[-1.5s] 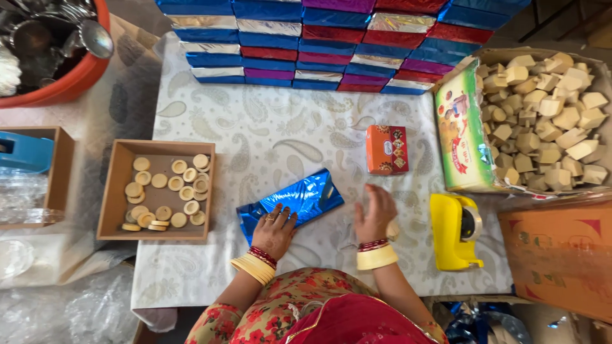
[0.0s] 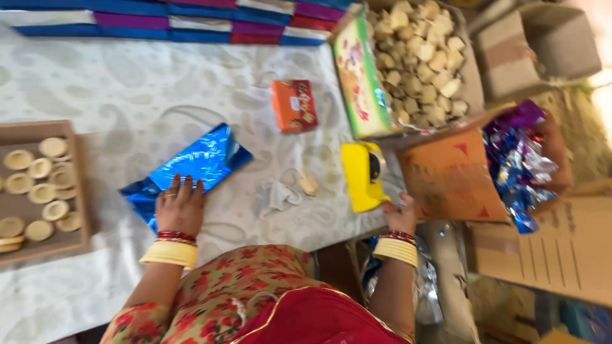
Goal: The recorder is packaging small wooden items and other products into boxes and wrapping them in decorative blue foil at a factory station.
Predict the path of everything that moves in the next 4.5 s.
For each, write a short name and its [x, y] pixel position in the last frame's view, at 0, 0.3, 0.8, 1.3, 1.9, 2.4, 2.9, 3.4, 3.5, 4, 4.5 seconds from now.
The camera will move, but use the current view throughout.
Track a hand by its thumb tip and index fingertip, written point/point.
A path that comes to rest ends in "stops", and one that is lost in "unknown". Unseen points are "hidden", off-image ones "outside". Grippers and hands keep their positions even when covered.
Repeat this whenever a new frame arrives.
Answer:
box wrapped in blue foil: [187, 175] [186, 170] [189, 176] [192, 178] [188, 181] [183, 182] [192, 173] [189, 178] [188, 181] [212, 201] [230, 195]
left hand: [204, 197]/[201, 182] [204, 193]/[199, 180] [199, 198]/[198, 183] [202, 202]/[202, 185] [200, 197]/[201, 182] [198, 202]/[201, 174] [187, 220]/[177, 195] [192, 221]/[184, 203] [207, 220]/[201, 208] [186, 205]/[169, 205] [215, 192]/[202, 180]
right hand: [387, 204]/[399, 196] [385, 209]/[391, 207] [362, 214]/[363, 214] [241, 191]/[240, 177] [228, 176]/[225, 168] [259, 194]/[257, 186] [235, 199]/[208, 177] [232, 185]/[209, 162] [228, 185]/[198, 169] [228, 183]/[227, 166] [239, 180]/[241, 164]

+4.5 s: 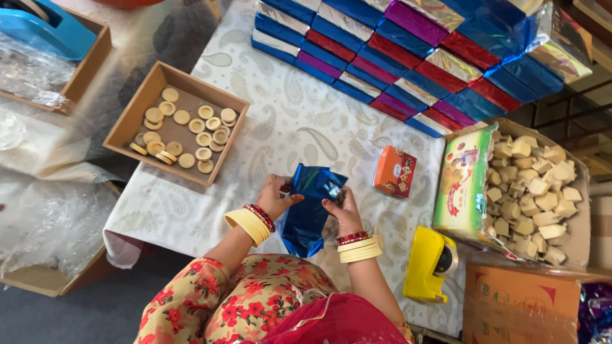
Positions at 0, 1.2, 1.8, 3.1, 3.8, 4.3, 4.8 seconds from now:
box wrapped in blue foil: [310, 206] [321, 219] [321, 226] stops
left hand: [302, 196]/[297, 182] [316, 217]/[310, 206] [330, 214]/[334, 199] [317, 221]/[320, 207] [312, 223]/[319, 218] [308, 232]/[317, 224] [316, 225]/[315, 200]
right hand: [324, 199]/[332, 189] [367, 214]/[356, 204] [332, 223]/[331, 211] [331, 222]/[332, 211] [323, 238]/[330, 220] [324, 236]/[324, 233] [326, 234]/[327, 231]

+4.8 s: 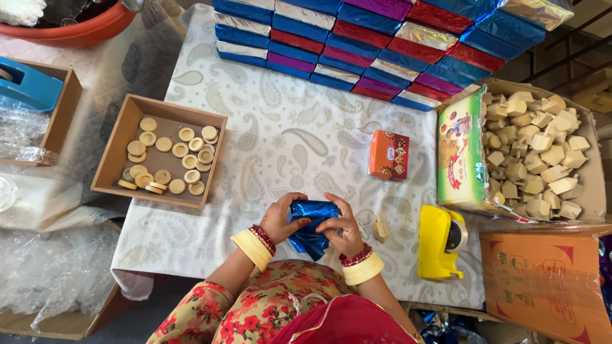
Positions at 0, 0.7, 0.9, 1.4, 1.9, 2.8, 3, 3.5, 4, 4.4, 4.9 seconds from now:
box wrapped in blue foil: [312, 222] [312, 221] [311, 222] [309, 222] [305, 208] [308, 186] stops
left hand: [309, 221]/[304, 197] [309, 224]/[301, 197] [309, 223]/[301, 198] [306, 225]/[298, 200] [303, 209]/[289, 186] [305, 179]/[287, 161] [304, 182]/[287, 163] [304, 187]/[286, 166] [305, 189]/[288, 168] [306, 196]/[291, 172] [309, 193]/[293, 174]
right hand: [322, 227]/[321, 225] [368, 220]/[396, 204] [460, 248]/[479, 246] [455, 267]/[458, 266] [459, 277]/[467, 276] [452, 291]/[467, 284] [451, 290]/[465, 282] [416, 292]/[420, 288] [325, 204]/[329, 187] [325, 200]/[330, 185] [331, 207]/[331, 190]

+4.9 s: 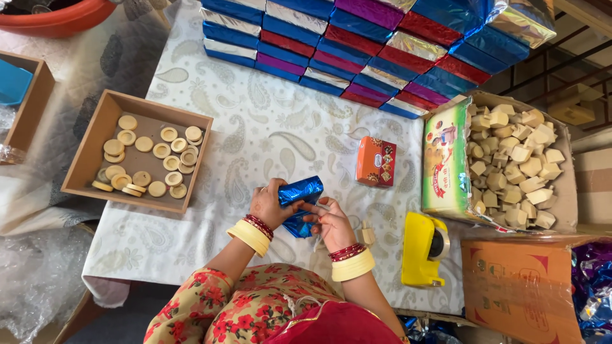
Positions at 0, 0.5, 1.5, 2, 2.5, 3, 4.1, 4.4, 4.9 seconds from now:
box wrapped in blue foil: [300, 199] [301, 200] [297, 204] [302, 198] [306, 210] stops
left hand: [300, 204]/[284, 184] [302, 206]/[286, 185] [297, 218]/[285, 179] [249, 185]/[263, 177] [296, 208]/[293, 190] [300, 213]/[294, 199] [289, 208]/[295, 197] [296, 211]/[299, 196] [305, 221]/[302, 188]
right hand: [322, 218]/[322, 201] [322, 218]/[321, 199] [306, 210]/[305, 178] [333, 210]/[333, 196] [317, 222]/[322, 198] [314, 215]/[318, 197] stops

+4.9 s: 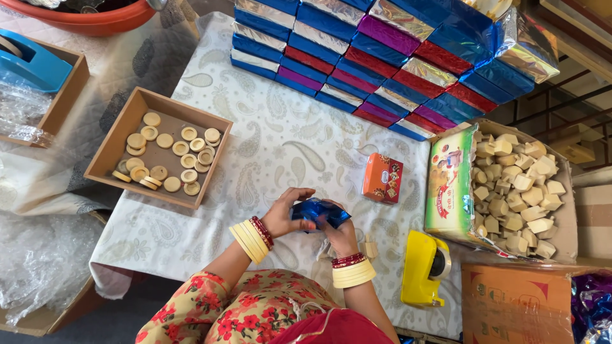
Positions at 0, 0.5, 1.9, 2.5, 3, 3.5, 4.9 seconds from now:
left hand: [312, 225]/[312, 193] [311, 216]/[311, 196] [312, 217]/[307, 191] [313, 217]/[310, 199] [306, 213]/[300, 200] [294, 203]/[299, 194] [304, 228]/[309, 228]
right hand: [319, 219]/[322, 202] [316, 224]/[323, 201] [346, 217]/[336, 200] [322, 219]/[323, 208] [323, 217]/[324, 210] [322, 217]/[322, 212] [323, 228]/[318, 214]

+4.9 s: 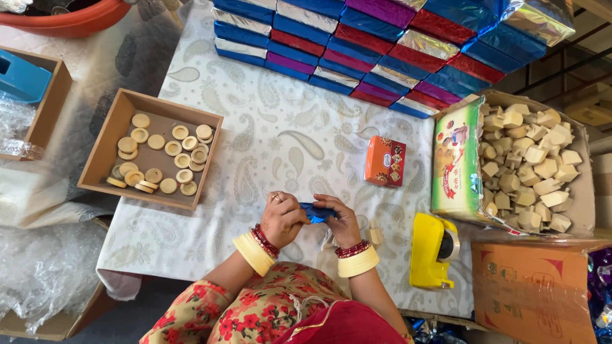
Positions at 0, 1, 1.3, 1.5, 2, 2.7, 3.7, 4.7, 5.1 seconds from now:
box wrapped in blue foil: [315, 212] [308, 211] [310, 210] [310, 209] [311, 203] [310, 199] [309, 201] [297, 187] [301, 184]
left hand: [302, 219]/[305, 220] [295, 223]/[301, 214] [295, 221]/[299, 216] [294, 220]/[298, 216] [300, 217]/[298, 200] [308, 213]/[301, 179] [305, 212]/[298, 188] [295, 193]/[281, 175] [299, 193]/[286, 174]
right hand: [322, 217]/[316, 204] [321, 219]/[320, 215] [327, 225]/[319, 219] [327, 223]/[318, 217] [324, 215]/[317, 212] [314, 210]/[333, 178] [445, 270]/[449, 265] [446, 289]/[461, 282] [444, 294]/[454, 288]

